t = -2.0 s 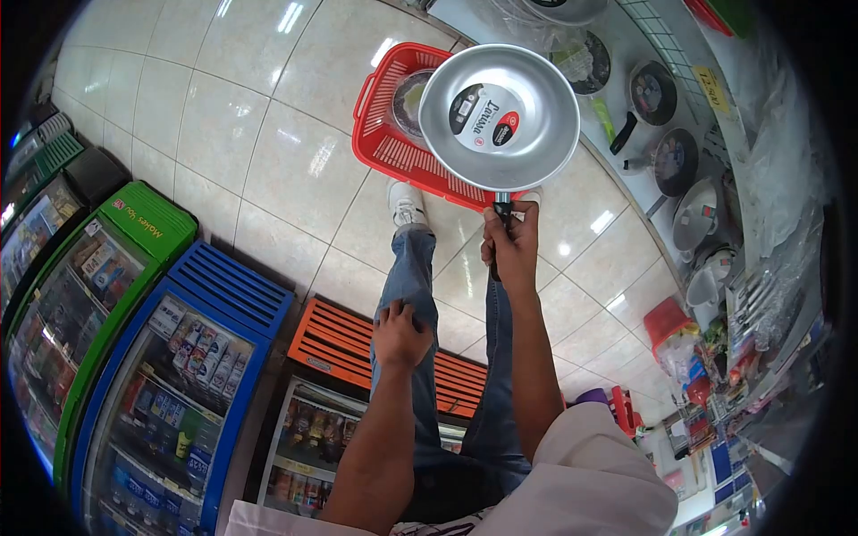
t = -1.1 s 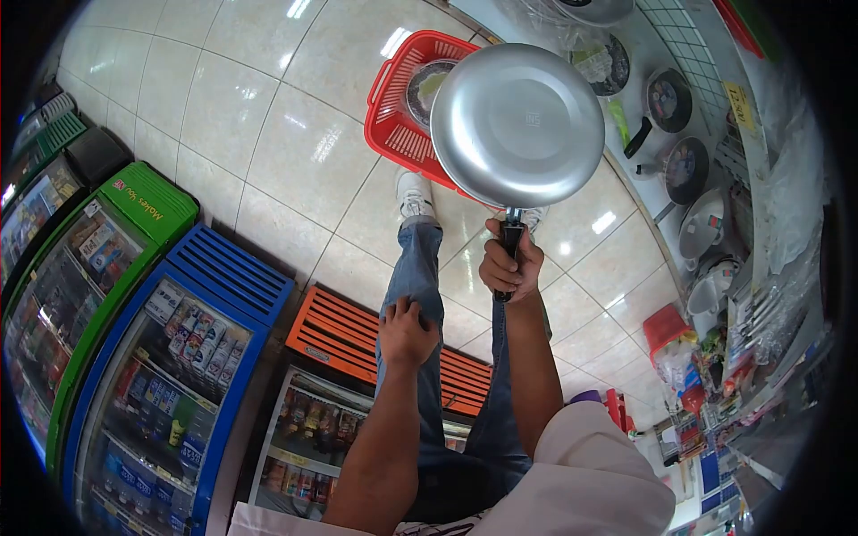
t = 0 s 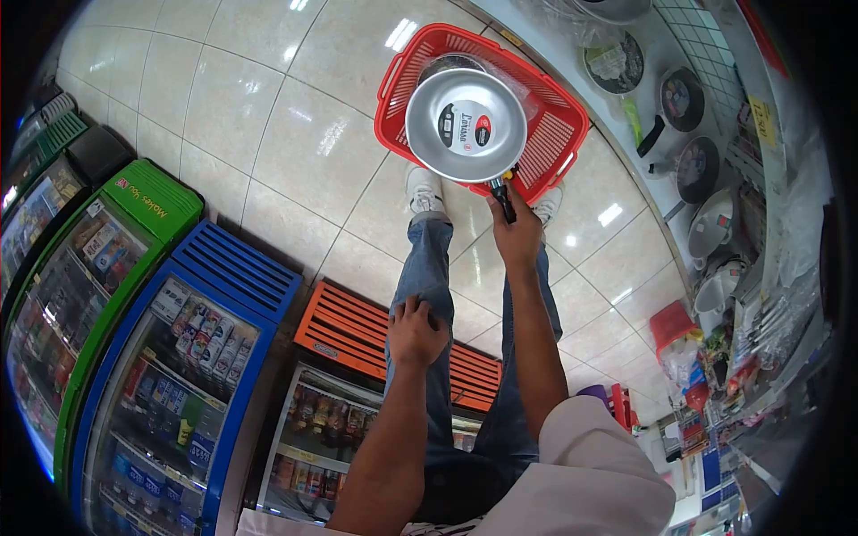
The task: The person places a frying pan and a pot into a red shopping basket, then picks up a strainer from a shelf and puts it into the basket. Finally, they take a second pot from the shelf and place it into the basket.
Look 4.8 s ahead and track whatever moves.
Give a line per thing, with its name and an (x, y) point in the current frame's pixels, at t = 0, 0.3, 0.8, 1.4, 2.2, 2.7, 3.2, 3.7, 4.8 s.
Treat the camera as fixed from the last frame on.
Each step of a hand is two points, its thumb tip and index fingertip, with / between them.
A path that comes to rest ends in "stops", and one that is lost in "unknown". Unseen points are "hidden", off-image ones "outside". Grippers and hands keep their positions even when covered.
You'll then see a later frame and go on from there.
small silver pan with label and black handle: (465, 125) (465, 119) (451, 89) (451, 91) (450, 88) (440, 85) stops
larger silver saucepan with label and black handle: hidden hidden hidden hidden outside outside outside outside (546, 110)
left hand: (434, 320)/(425, 308) (432, 318)/(423, 307) (428, 320)/(420, 308) (430, 322)/(420, 311) (433, 320)/(422, 309) (435, 313)/(425, 304) (451, 323)/(441, 316) (453, 327)/(444, 321) (446, 312)/(437, 302)
right hand: (492, 200)/(509, 181) (486, 184)/(502, 174) (472, 143)/(485, 138) (473, 143)/(484, 136) (485, 143)/(490, 123) (582, 5)/outside outside outside (538, 171)/(542, 174)

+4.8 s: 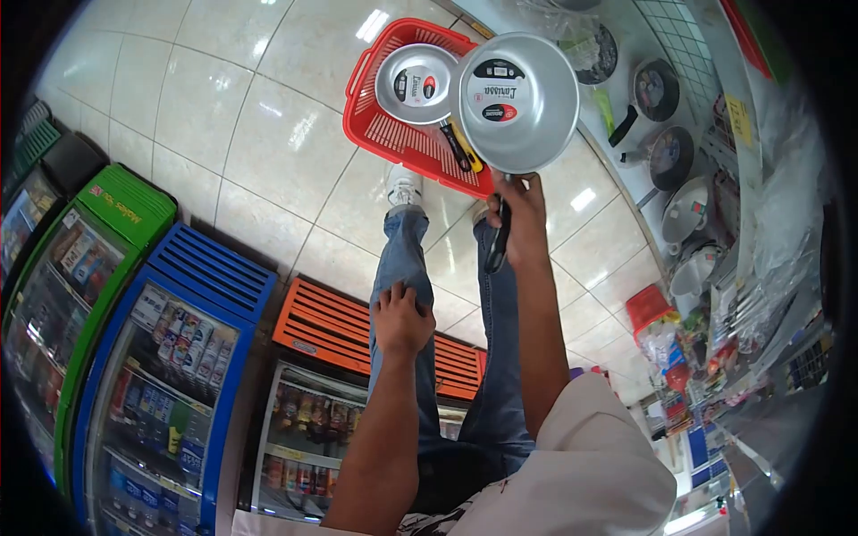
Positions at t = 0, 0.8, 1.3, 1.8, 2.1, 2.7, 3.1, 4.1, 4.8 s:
larger silver saucepan with label and black handle: (515, 103) (507, 96) (570, 140) (531, 119) (515, 124) (506, 127) (512, 133) (527, 81) (490, 121)
right hand: (505, 167)/(510, 169) (486, 194)/(486, 192) (561, 218)/(512, 196) (547, 214)/(513, 246) (536, 221)/(505, 257) (533, 229)/(502, 268) (535, 237)/(501, 277) (498, 200)/(507, 195) (495, 194)/(471, 201)

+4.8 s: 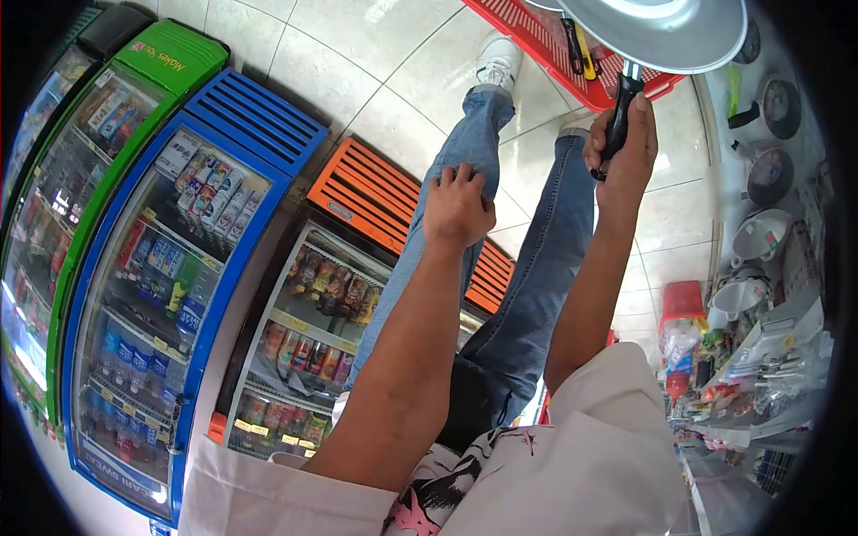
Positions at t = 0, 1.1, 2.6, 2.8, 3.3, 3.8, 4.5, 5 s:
larger silver saucepan with label and black handle: (654, 21) outside outside stops
left hand: (483, 198)/(476, 185) (475, 199)/(470, 183) (472, 200)/(467, 184) (473, 199)/(466, 183) (473, 198)/(467, 183) (477, 194)/(470, 180) (485, 177)/(477, 165) (487, 177)/(478, 164)
right hand: (643, 98)/(609, 94) (597, 57)/(590, 69) (570, 27)/(570, 33) (570, 26)/(570, 34) (569, 24)/(572, 35) (584, 25)/(585, 38) unknown

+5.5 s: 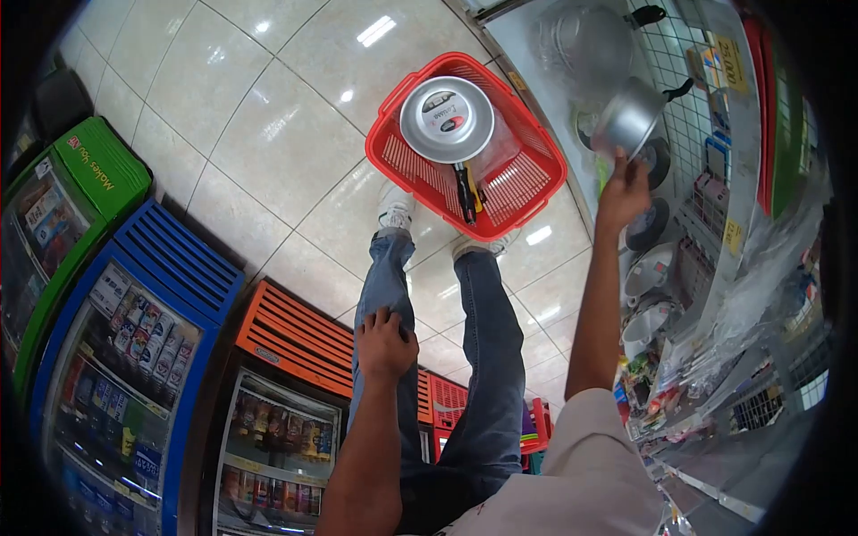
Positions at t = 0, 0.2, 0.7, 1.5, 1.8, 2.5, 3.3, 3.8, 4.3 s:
plain silver saucepan with black handle: (630, 118) (584, 181) (489, 452) hidden hidden outside outside outside outside
left hand: (406, 333)/(398, 322) (402, 335)/(394, 324) (352, 458)/(388, 390) unknown
right hand: (622, 151)/(627, 156) (576, 230)/(581, 228) (537, 511)/(519, 521) outside unknown

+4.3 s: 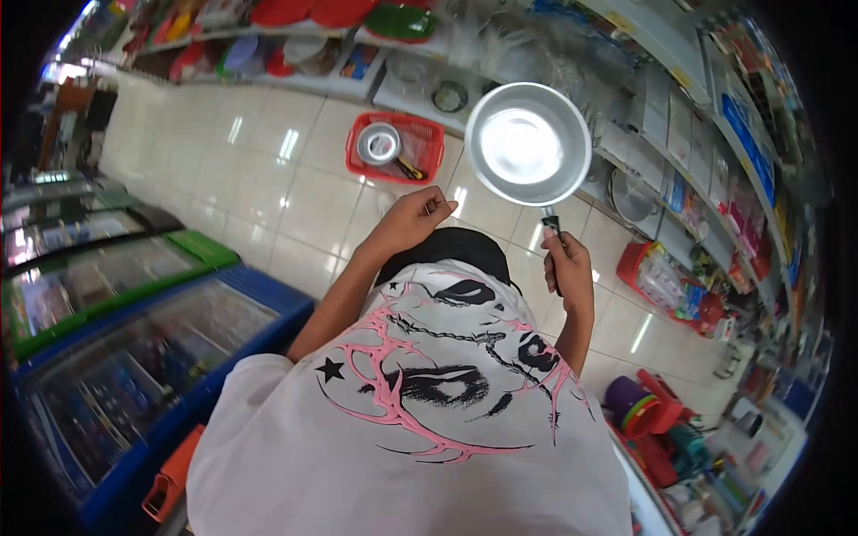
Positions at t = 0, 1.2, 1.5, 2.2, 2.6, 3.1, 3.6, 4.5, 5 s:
plain silver saucepan with black handle: (528, 143) (342, 80) (311, 59) (283, 67) (281, 70) (349, 84) (378, 147) (372, 135) (388, 141)
left hand: (448, 200)/(438, 212) (303, 112)/(314, 116) (270, 94)/(284, 97) (204, 72)/(232, 69) (209, 71)/(230, 75) (278, 137)/(283, 154) (387, 253)/(354, 250) (398, 248)/(372, 252) (398, 248)/(372, 253)
right hand: (548, 229)/(545, 250) (403, 144)/(419, 168) (365, 114)/(362, 145) (370, 118)/(377, 101) (366, 112)/(377, 98) (395, 132)/(405, 149) (414, 173)/(421, 182) (399, 158)/(401, 165) (420, 164)/(419, 173)

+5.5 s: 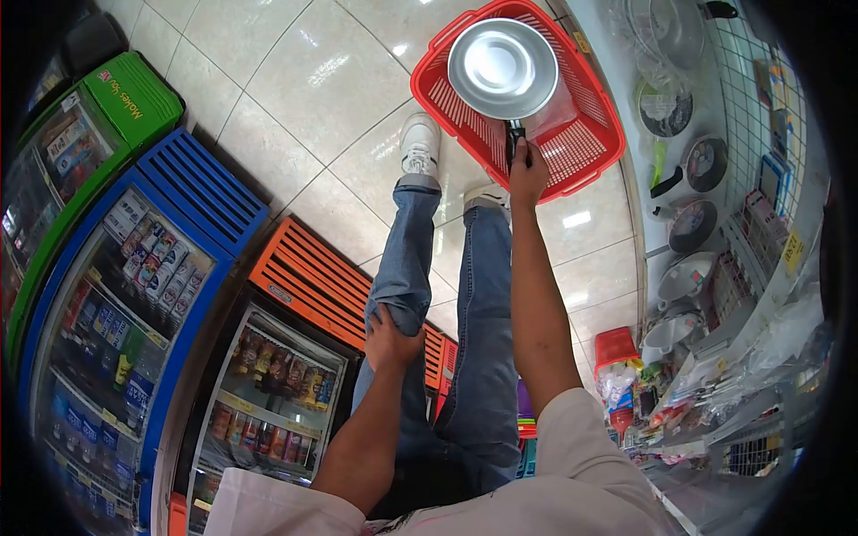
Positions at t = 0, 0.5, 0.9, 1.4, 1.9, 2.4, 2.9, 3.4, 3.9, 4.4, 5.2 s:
right hand: (521, 141)/(521, 141) (524, 138)/(525, 140) (522, 139)/(524, 143) (527, 137)/(525, 144) (521, 137)/(520, 144) (527, 137)/(523, 146) (568, 198)/(556, 213) (606, 291)/(603, 283) (802, 279)/(802, 284) (808, 279)/(792, 275) unknown

